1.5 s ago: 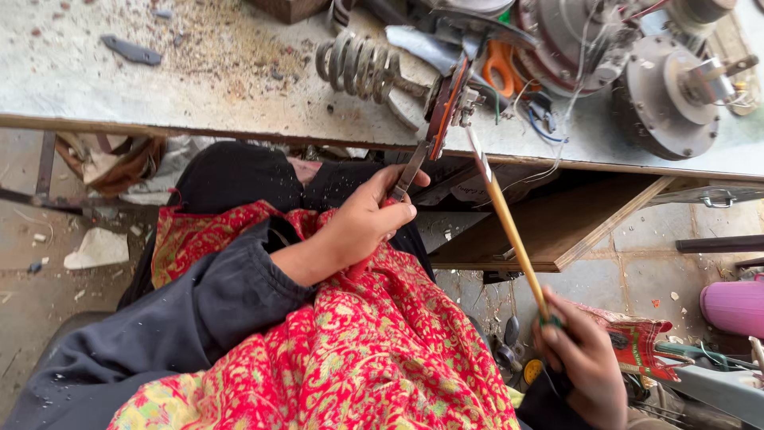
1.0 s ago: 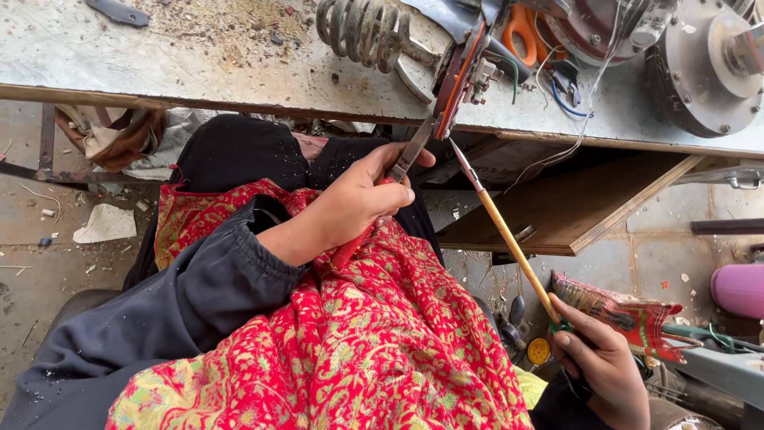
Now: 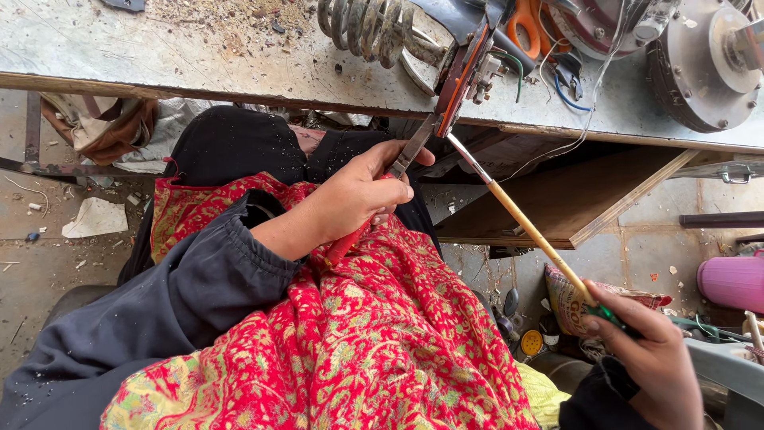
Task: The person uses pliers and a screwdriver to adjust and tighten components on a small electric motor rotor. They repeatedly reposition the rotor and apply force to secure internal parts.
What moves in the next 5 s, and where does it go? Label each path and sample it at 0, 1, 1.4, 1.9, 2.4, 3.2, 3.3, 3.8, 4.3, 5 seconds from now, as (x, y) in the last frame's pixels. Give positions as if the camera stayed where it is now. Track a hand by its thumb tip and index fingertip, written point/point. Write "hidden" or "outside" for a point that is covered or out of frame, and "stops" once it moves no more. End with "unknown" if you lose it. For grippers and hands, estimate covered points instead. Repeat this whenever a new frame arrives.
red-handled pliers: (383, 186) (369, 193) (376, 194) (378, 194) (379, 191) (379, 196) (378, 194) (373, 189) (367, 183) (375, 186)
long screwdriver with yellow shaft and green handle: (547, 248) (579, 237) (565, 246) (560, 257) (567, 251) (579, 246) (579, 245) (569, 231) (570, 226) (595, 216)
rotor assembly with metal coil and red-orange flange: (451, 66) (448, 79) (452, 80) (452, 79) (453, 76) (442, 78) (442, 75) (432, 63) (423, 59) (426, 63)
left hand: (409, 192)/(430, 162) (388, 205)/(413, 174) (401, 205)/(423, 174) (401, 203)/(423, 173) (401, 201)/(423, 171) (396, 202)/(416, 164) (395, 202)/(416, 164) (394, 194)/(416, 155) (383, 197)/(407, 166) (390, 202)/(403, 177)
right hand: (588, 326)/(590, 284) (657, 305)/(638, 271) (644, 319)/(621, 289) (626, 326)/(610, 296) (631, 323)/(617, 289) (675, 338)/(659, 285) (667, 337)/(659, 282) (644, 308)/(647, 261) (647, 298)/(625, 259) (701, 273)/(686, 238)

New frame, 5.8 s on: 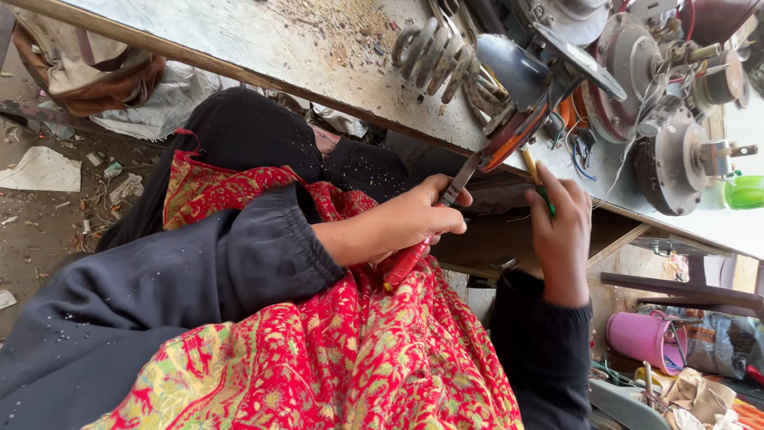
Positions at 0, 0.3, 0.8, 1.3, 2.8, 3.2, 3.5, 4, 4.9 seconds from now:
red-handled pliers: (437, 215) (437, 214) (439, 215) (444, 225) (446, 222) (454, 191) (450, 163) (445, 170) (445, 198)
long screwdriver with yellow shaft and green handle: (534, 173) (517, 184) stops
rotor assembly with metal coil and red-orange flange: (507, 110) (507, 113) (508, 114) (493, 122) (493, 114) (489, 105) (485, 112) (490, 94) (484, 87)
left hand: (462, 225)/(467, 202) (460, 224)/(466, 202) (461, 227)/(464, 202) (453, 233)/(470, 217) (436, 215)/(468, 196) (439, 183)/(458, 199) (438, 164)/(462, 165) (453, 182)/(472, 167) (464, 230)/(465, 158)
right hand: (528, 190)/(542, 163) (532, 179)/(548, 156) (492, 164)/(525, 150) (493, 177)/(502, 166) (508, 150)/(510, 151) (510, 119)/(511, 130) (518, 101)/(514, 107) (509, 98)/(508, 108) (485, 117)/(492, 129)

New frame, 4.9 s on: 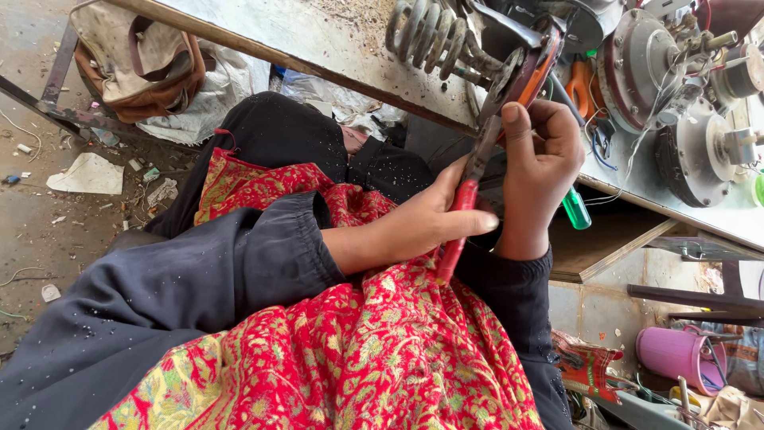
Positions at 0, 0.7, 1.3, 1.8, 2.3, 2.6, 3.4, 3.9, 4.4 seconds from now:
red-handled pliers: (468, 189) (457, 197) (464, 192) (455, 195) (457, 198) (456, 200) (449, 202) (450, 209) (442, 200)
long screwdriver with yellow shaft and green handle: (542, 152) (542, 152) (659, 173) (546, 261) (563, 249) (579, 240) (575, 251) (584, 248) (592, 234)
rotor assembly with metal coil and red-orange flange: (511, 74) (513, 82) (521, 83) (506, 89) (509, 96) (514, 98) (509, 101) (508, 108) (495, 100)
left hand: (488, 221)/(489, 148) (472, 219)/(472, 203) (496, 198)/(494, 182) (480, 209)/(483, 191) (481, 211)/(482, 198) (481, 213)/(479, 201) (471, 215)/(467, 204) (469, 220)/(467, 207) (462, 217)/(463, 200)
right hand: (511, 105)/(518, 119) (559, 184)/(593, 152) (596, 271)/(598, 248) (563, 332)/(556, 305) (590, 325)/(587, 293) (604, 321)/(601, 288) (637, 327)/(617, 298) (635, 331)/(635, 295) (647, 342)/(634, 302)

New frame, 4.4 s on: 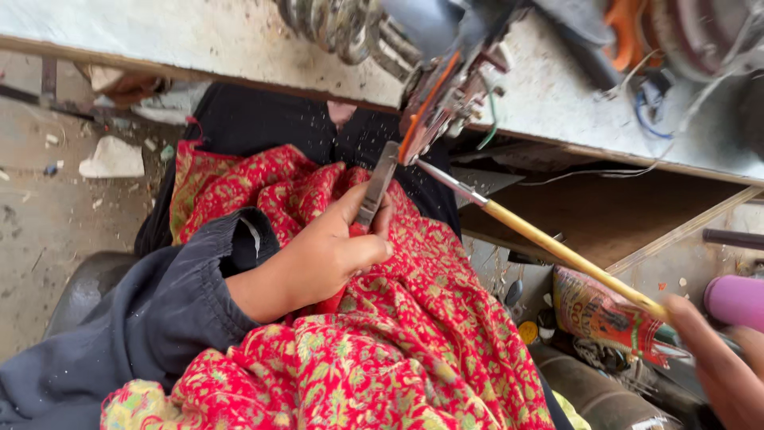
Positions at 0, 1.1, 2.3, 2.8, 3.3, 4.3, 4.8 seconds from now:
red-handled pliers: (358, 229) (374, 225) (368, 221) (376, 226) (376, 233) (375, 224) (358, 224)
long screwdriver with yellow shaft and green handle: (575, 260) (588, 252) (605, 239) (625, 219) (544, 156) (545, 142) (552, 272)
rotor assembly with metal coil and red-orange flange: (425, 84) (462, 70) (450, 63) (462, 69) (452, 79) (466, 70) (460, 80)
left hand: (386, 249)/(386, 226) (395, 241)/(397, 218) (393, 248)/(388, 225) (402, 248)/(401, 229) (393, 250)/(400, 232) (403, 244)/(398, 228) (387, 246)/(385, 230)
right hand: (664, 378)/(652, 327) (648, 304)/(657, 272) (703, 308)/(693, 260) (621, 317)/(640, 277) (542, 193)/(561, 158) (537, 195)/(569, 152) (591, 360)/(573, 315)

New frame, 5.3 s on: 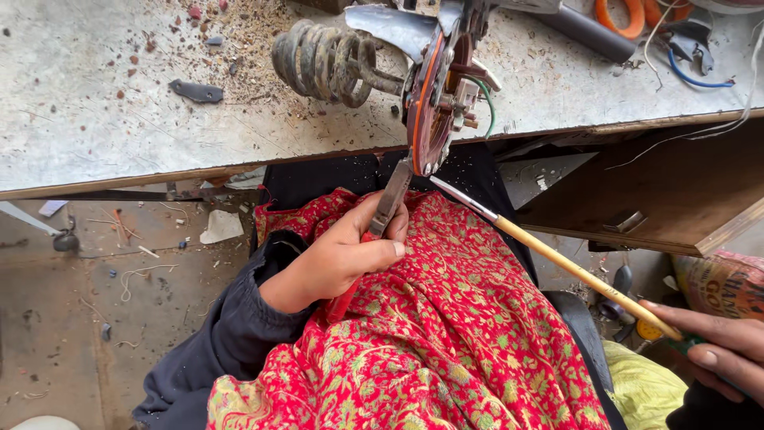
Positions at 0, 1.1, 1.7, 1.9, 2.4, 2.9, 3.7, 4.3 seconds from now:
red-handled pliers: (370, 238) (370, 243) (364, 238) (362, 228) stops
long screwdriver with yellow shaft and green handle: (575, 270) (610, 250) (610, 257) (634, 234) (633, 218) (628, 223) (632, 218) (655, 191)
rotor assembly with metal coil and red-orange flange: (415, 91) (416, 94) (406, 86) (398, 75) stops
left hand: (399, 251)/(395, 237) (399, 257)/(397, 239) (392, 251)/(390, 233) (387, 243)/(384, 225) (390, 237)/(386, 219) (390, 236)/(388, 215) (392, 235)/(390, 216) (392, 235)/(388, 222)
right hand: (699, 352)/(660, 312) (691, 332)/(659, 292) (712, 327)/(681, 285) (722, 322)/(691, 279) (724, 300)/(692, 256) (737, 301)/(705, 255) (728, 297)/(705, 245) (733, 259)/(705, 210)

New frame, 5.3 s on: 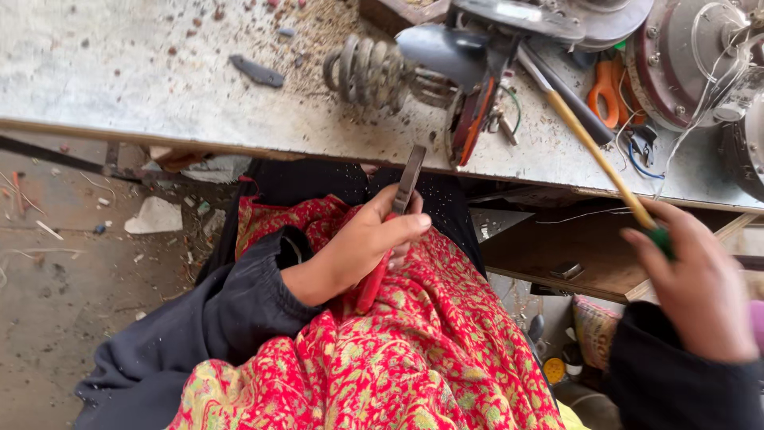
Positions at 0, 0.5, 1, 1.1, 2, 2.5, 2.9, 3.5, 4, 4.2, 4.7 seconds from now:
red-handled pliers: (392, 220) (386, 208) (378, 202) (379, 202) (405, 193) (409, 197) (412, 196) (407, 193) (397, 178) (374, 166) (326, 139)
long screwdriver with yellow shaft and green handle: (600, 158) (553, 163) stops
left hand: (422, 223)/(414, 218) (415, 210)/(413, 200) (408, 204)/(405, 193) (408, 204)/(405, 193) (435, 197)/(442, 156) (439, 205)/(451, 148) (437, 205)/(453, 155) (436, 188)/(442, 148) (392, 157)/(422, 140) (360, 129)/(391, 112) (297, 100)/(306, 87)
right hand: (629, 236)/(649, 209) (464, 177)/(485, 154) (450, 158)/(467, 164) (453, 155)/(470, 163) (478, 150)/(481, 150) (477, 155)/(482, 148) (479, 151)/(481, 147) (487, 164)/(493, 153) (405, 247)/(410, 231) (403, 263)/(404, 246) (430, 264)/(423, 235)

